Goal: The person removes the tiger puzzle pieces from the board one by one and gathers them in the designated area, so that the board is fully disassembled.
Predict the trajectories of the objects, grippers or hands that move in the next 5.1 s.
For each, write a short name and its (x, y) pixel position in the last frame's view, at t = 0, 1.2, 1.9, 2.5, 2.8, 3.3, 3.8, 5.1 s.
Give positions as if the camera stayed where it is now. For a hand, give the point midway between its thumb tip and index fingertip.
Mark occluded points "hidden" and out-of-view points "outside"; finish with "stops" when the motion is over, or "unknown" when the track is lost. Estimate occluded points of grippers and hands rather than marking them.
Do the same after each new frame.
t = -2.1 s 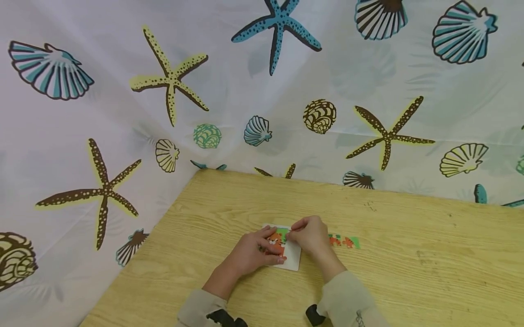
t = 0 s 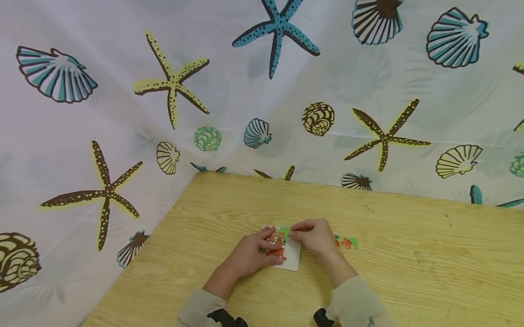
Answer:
green puzzle piece with orange tab: (284, 233) (292, 237) (297, 242) (303, 247) (305, 250) (307, 253) (312, 254) (314, 257)
right hand: (274, 224) (281, 228) (287, 233) (291, 236) (293, 238) (294, 241) (299, 243) (290, 236)

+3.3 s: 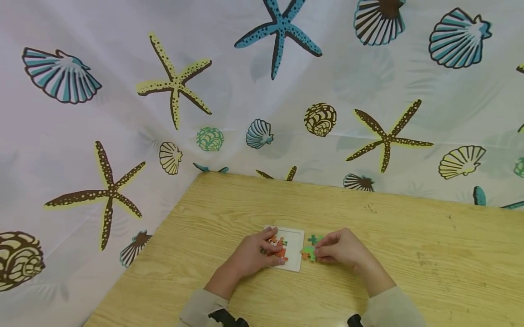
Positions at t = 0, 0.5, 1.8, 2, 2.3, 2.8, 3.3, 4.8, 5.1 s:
right hand: (296, 242) (301, 244) (292, 237) (287, 238) (283, 238) (275, 236) (270, 234) stops

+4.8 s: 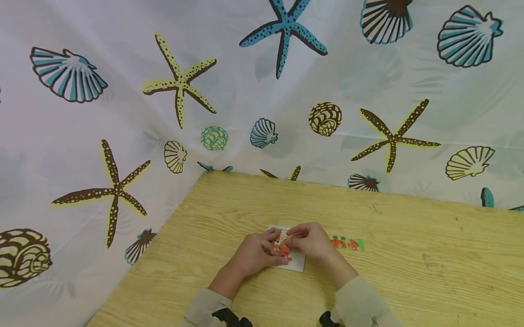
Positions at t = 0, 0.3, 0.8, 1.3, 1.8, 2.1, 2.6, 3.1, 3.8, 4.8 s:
orange tiger face puzzle piece: (284, 247) (286, 247) (288, 246) (291, 245) (298, 245) (300, 245) (303, 244) (307, 243) (315, 250) (330, 248)
right hand: (272, 231) (274, 230) (276, 231) (280, 232) (288, 234) (290, 234) (293, 235) (297, 234) (301, 237) (313, 237)

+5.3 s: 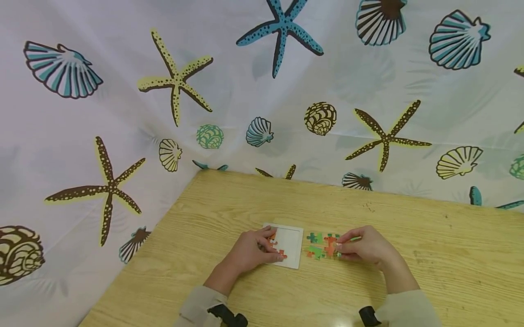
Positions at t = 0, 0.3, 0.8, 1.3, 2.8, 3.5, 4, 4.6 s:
right hand: (316, 238) (317, 240) (320, 243) (322, 242) (307, 232) (297, 238) (284, 240) (274, 242)

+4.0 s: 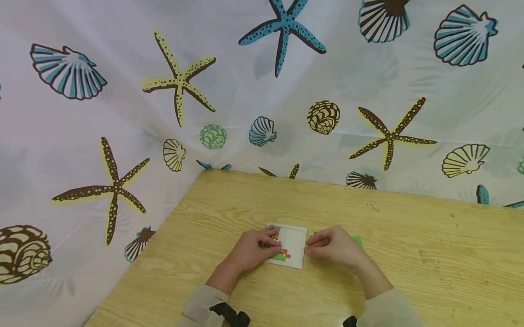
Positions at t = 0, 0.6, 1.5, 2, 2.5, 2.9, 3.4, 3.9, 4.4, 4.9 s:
green puzzle piece with tiger paws: (281, 256) (281, 256) (279, 256) (278, 256) (278, 255) (278, 255) (283, 256) (288, 251) (298, 247) (302, 244)
right hand: (288, 239) (278, 241) (271, 245) (270, 244) (271, 242) (271, 241) (275, 242) (280, 238) (287, 234) (292, 231)

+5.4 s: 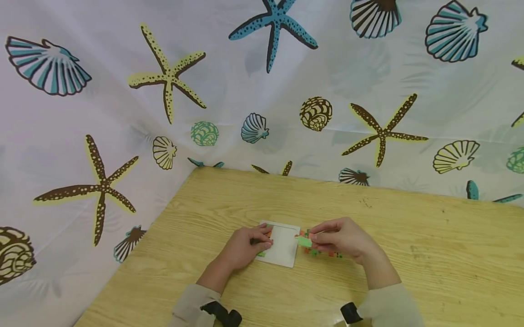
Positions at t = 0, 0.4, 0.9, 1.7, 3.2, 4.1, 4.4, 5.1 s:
green puzzle piece with tiger paws: (304, 240) (312, 240) (323, 236) (335, 237) (356, 247) (356, 251) stops
right hand: (293, 228) (300, 226) (309, 223) (319, 223) (336, 233) (338, 238) stops

